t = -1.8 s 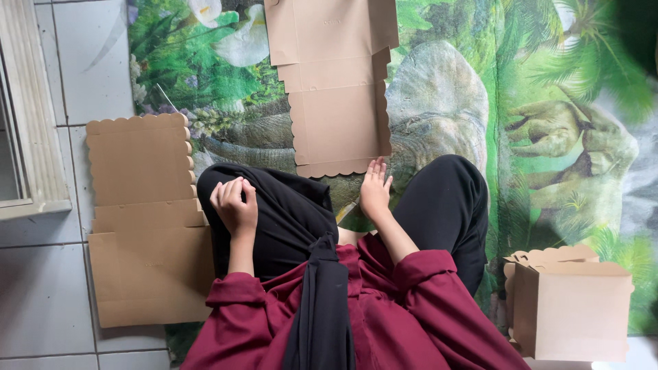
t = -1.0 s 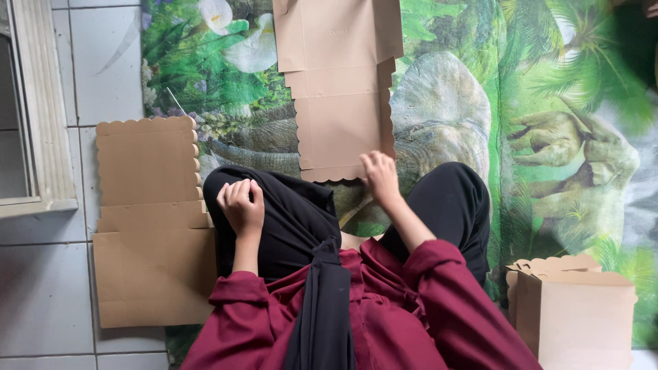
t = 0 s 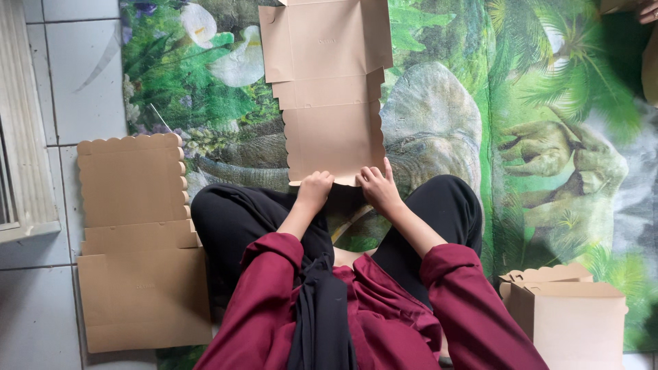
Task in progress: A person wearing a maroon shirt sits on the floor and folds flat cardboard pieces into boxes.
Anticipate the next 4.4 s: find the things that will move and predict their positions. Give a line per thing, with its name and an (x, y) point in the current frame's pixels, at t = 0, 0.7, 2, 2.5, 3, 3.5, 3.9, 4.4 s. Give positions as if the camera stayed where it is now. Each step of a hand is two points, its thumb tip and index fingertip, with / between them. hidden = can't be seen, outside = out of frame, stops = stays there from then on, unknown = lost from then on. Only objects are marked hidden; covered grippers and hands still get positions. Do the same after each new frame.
brown cardboard box blank with scalloped edges: (329, 82) (328, 79) (328, 80) (327, 81) (327, 86) (325, 85) (321, 99) (293, 126)
left hand: (326, 184)/(328, 185) (326, 163)/(331, 160) (325, 193)/(308, 172) (322, 190)/(308, 171) (215, 211)/(228, 223) (221, 204)/(230, 218) stops
right hand: (364, 183)/(361, 179) (360, 167)/(369, 168) (368, 197)/(359, 169) (369, 201)/(361, 172) (331, 197)/(327, 181) (299, 180)/(305, 179) (364, 177)/(357, 191) (387, 165)/(385, 173)

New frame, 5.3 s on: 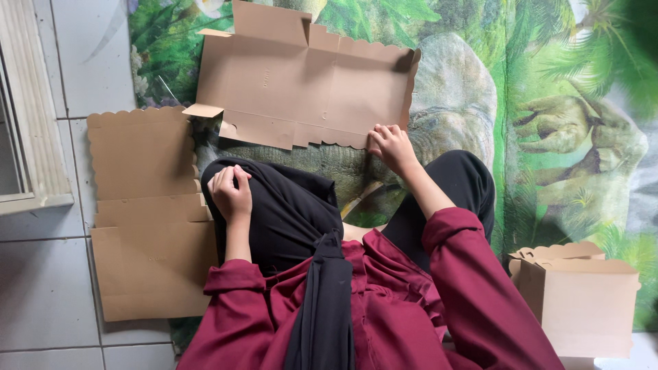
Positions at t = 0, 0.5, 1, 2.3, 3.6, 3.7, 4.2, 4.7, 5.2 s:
brown cardboard box blank with scalloped edges: (306, 88) (306, 86) (304, 88) (312, 104) stops
left hand: (236, 167)/(245, 182) (237, 166)/(245, 180) (236, 165)/(244, 181) (331, 146)/(331, 142) (359, 160)/(365, 141) (355, 160)/(362, 141) (341, 162)/(345, 141) (325, 154)/(325, 139) (324, 161)/(323, 138)
right hand: (372, 151)/(370, 132) (371, 142)/(368, 132) (374, 139)/(369, 137) (382, 147)/(395, 140) (384, 166)/(377, 145) (388, 171)/(381, 145) (408, 166)/(401, 148) (406, 164)/(400, 148) (393, 169)/(398, 145)

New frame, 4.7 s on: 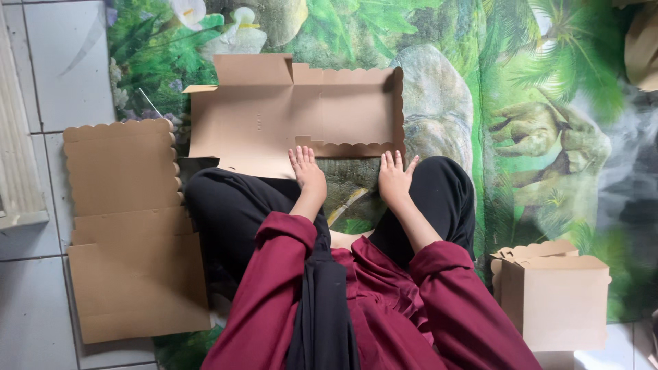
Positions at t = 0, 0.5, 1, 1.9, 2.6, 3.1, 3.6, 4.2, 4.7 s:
brown cardboard box blank with scalloped edges: (296, 115) (295, 116) (299, 116) (367, 107) stops
left hand: (310, 164)/(310, 149) (309, 171)/(308, 148) (217, 218)/(223, 238) (219, 211)/(224, 232) (220, 209)/(225, 230) (329, 175)/(329, 148) (340, 170)/(326, 142) (340, 170)/(327, 141) (334, 158)/(328, 141)
right hand: (389, 172)/(383, 156) (378, 177)/(382, 154) (328, 162)/(332, 134) (344, 169)/(328, 151) (351, 141)/(348, 142) (347, 136)/(355, 126) (352, 153)/(339, 137) (336, 171)/(348, 144) (357, 174)/(346, 146)

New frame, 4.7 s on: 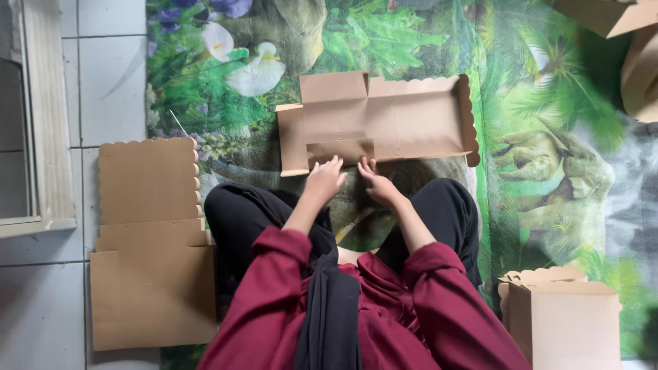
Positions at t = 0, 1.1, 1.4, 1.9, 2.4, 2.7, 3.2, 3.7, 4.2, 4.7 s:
brown cardboard box blank with scalloped edges: (375, 124) (382, 120) (393, 134) (357, 80) (336, 125) (336, 125) (347, 126) (349, 122) stops
left hand: (346, 174)/(341, 158) (238, 204)/(243, 225) (237, 203)/(243, 224) (238, 204)/(244, 224) (239, 200)/(242, 221) (327, 210)/(317, 197) (317, 205)/(308, 187) (322, 197)/(321, 189) (313, 191)/(294, 185) (322, 192)/(308, 182)
right hand: (367, 191)/(358, 164) (371, 167)/(378, 169) (407, 170)/(416, 174) (398, 144)/(402, 137) (391, 180)/(390, 172) (369, 210)/(367, 195) (374, 209)/(367, 196) (339, 224)/(343, 202) (339, 220)/(341, 213) (342, 211)/(343, 210)

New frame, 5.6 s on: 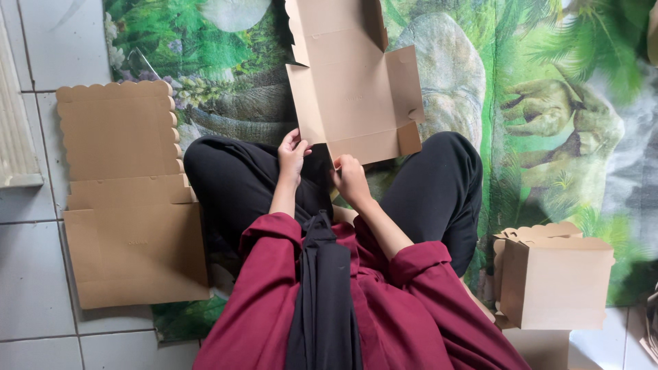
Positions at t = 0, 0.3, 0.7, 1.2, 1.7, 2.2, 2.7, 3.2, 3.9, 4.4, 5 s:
brown cardboard box blank with scalloped edges: (347, 60) (345, 61) (341, 58) (338, 60) (335, 60) (331, 59) (327, 59) (327, 59) (325, 62) (322, 66) (321, 68)
left hand: (306, 142)/(301, 129) (308, 145)/(306, 132) (308, 148)/(310, 137) (311, 136)/(309, 137) (315, 140)/(310, 143) (319, 139)/(317, 140) (319, 141)/(316, 141) (322, 138)/(318, 140) (319, 145)/(314, 144) (320, 147)/(315, 149) (318, 147)/(310, 151)
right hand: (331, 173)/(336, 165) (334, 175)/(338, 172) (334, 174)/(337, 174) (333, 177)/(337, 175) (334, 163)/(337, 162) (327, 135)/(327, 134) (323, 137)/(323, 135) (321, 141)/(320, 138) (321, 144)/(321, 142) (323, 145)/(324, 144) (328, 146)/(327, 145)

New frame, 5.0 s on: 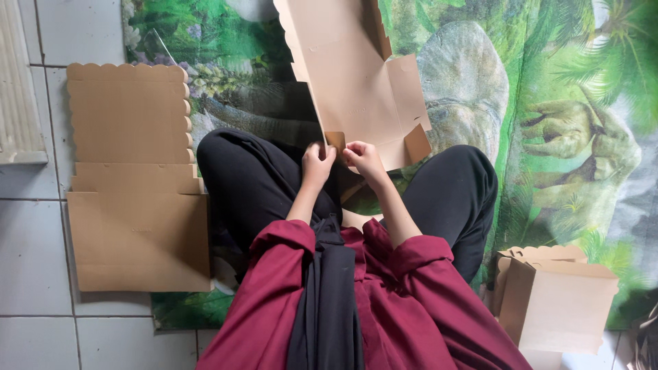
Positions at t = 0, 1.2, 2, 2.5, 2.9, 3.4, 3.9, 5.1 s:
brown cardboard box blank with scalloped edges: (345, 68) (355, 75) (350, 76) (343, 76) (341, 78) stops
left hand: (334, 149)/(325, 152) (372, 163)/(373, 159) (344, 156)/(314, 146) (344, 160)/(337, 158) (342, 163)/(339, 161) (339, 164)/(334, 163) (337, 159)/(333, 159) (334, 160)/(331, 161)
right hand: (344, 149)/(342, 148) (383, 179)/(387, 173) (372, 176)/(375, 172) (350, 160)/(352, 154) (347, 163)/(348, 156) (345, 166)/(344, 158) (344, 163)/(344, 154) (343, 169)/(339, 158)

